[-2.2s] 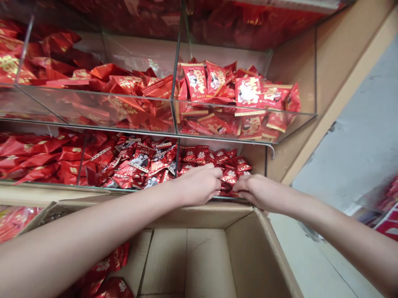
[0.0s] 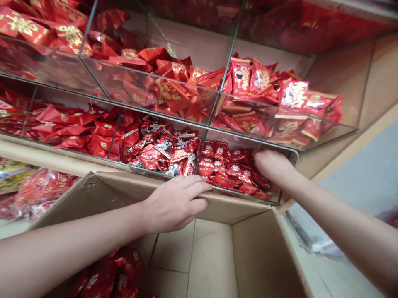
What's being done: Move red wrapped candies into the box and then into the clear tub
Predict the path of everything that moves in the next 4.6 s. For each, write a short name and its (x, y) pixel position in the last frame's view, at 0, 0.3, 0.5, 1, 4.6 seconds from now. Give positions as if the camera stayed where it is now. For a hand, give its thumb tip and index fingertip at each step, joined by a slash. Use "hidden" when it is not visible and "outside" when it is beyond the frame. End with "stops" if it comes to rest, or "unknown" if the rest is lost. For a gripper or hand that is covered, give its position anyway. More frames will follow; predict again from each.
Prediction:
left hand: (200, 207)/(203, 206) (200, 207)/(205, 206) (200, 207)/(207, 204) (200, 209)/(206, 206) (243, 164)/(242, 156)
right hand: (260, 158)/(258, 162) (263, 157)/(267, 157) (252, 155)/(256, 158) (230, 170)/(232, 171) (252, 148)/(246, 147)

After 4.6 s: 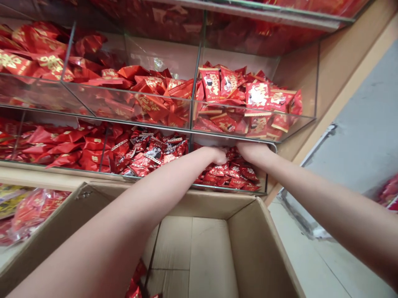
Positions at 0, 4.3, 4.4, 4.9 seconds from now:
left hand: (231, 162)/(230, 155) (238, 159)/(243, 154) (239, 155)/(243, 148) (224, 157)/(222, 155)

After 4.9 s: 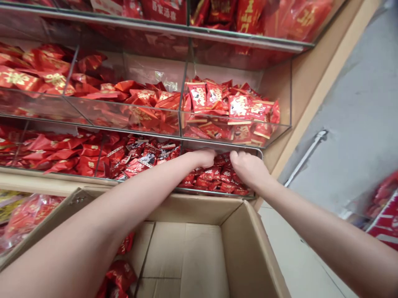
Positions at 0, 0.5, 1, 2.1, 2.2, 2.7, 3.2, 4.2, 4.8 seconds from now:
left hand: (216, 163)/(215, 161) (194, 183)/(202, 182) (194, 186)/(199, 188) (196, 180)/(202, 182) (204, 176)/(207, 176) (212, 177)/(218, 175) (213, 182)/(213, 174) (211, 181)/(208, 173) (226, 182)/(226, 174)
right hand: (238, 159)/(236, 160) (238, 159)/(238, 163) (234, 163)/(237, 166) (223, 179)/(225, 182) (222, 177)/(222, 178) (223, 180)/(217, 179) (219, 176)/(219, 179) (224, 174)/(227, 178) unknown

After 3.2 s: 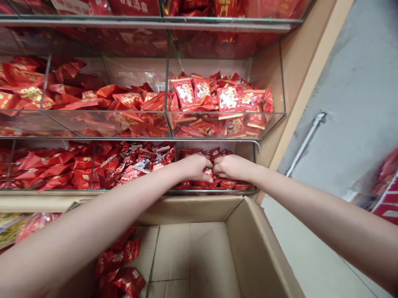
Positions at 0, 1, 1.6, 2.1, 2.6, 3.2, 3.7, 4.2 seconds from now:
left hand: (212, 181)/(211, 172) (210, 180)/(206, 171) (225, 179)/(225, 170) (226, 168)/(226, 166) (220, 161)/(216, 156) (219, 161)/(217, 155) unknown

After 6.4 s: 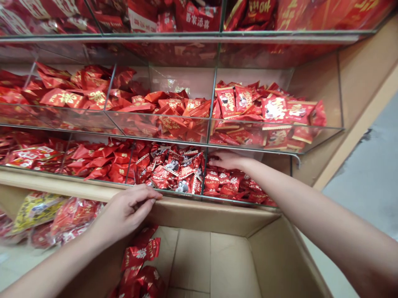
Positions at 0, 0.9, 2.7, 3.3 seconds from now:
right hand: (210, 161)/(208, 155) (228, 159)/(223, 154) (257, 166)/(255, 169) (265, 172)/(261, 172)

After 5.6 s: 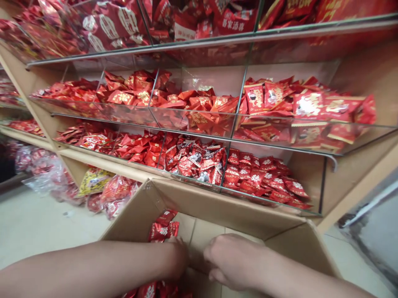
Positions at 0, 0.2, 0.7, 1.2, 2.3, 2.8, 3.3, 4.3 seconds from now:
red wrapped candy: hidden (195, 246) (206, 208) (214, 193) (252, 184) hidden hidden hidden
left hand: (180, 281)/(184, 277) (187, 255)/(189, 258) (219, 230)/(217, 196) (215, 197)/(213, 193) (214, 189)/(217, 198) (232, 252)/(230, 250) (226, 257)/(228, 256) (217, 280)/(225, 274)
right hand: (215, 279)/(216, 270) (214, 247)/(216, 245) (214, 201)/(221, 212) (222, 186)/(227, 198) (273, 197)/(261, 187) (286, 162)/(286, 166) (271, 167)/(263, 165) (279, 182)/(284, 183)

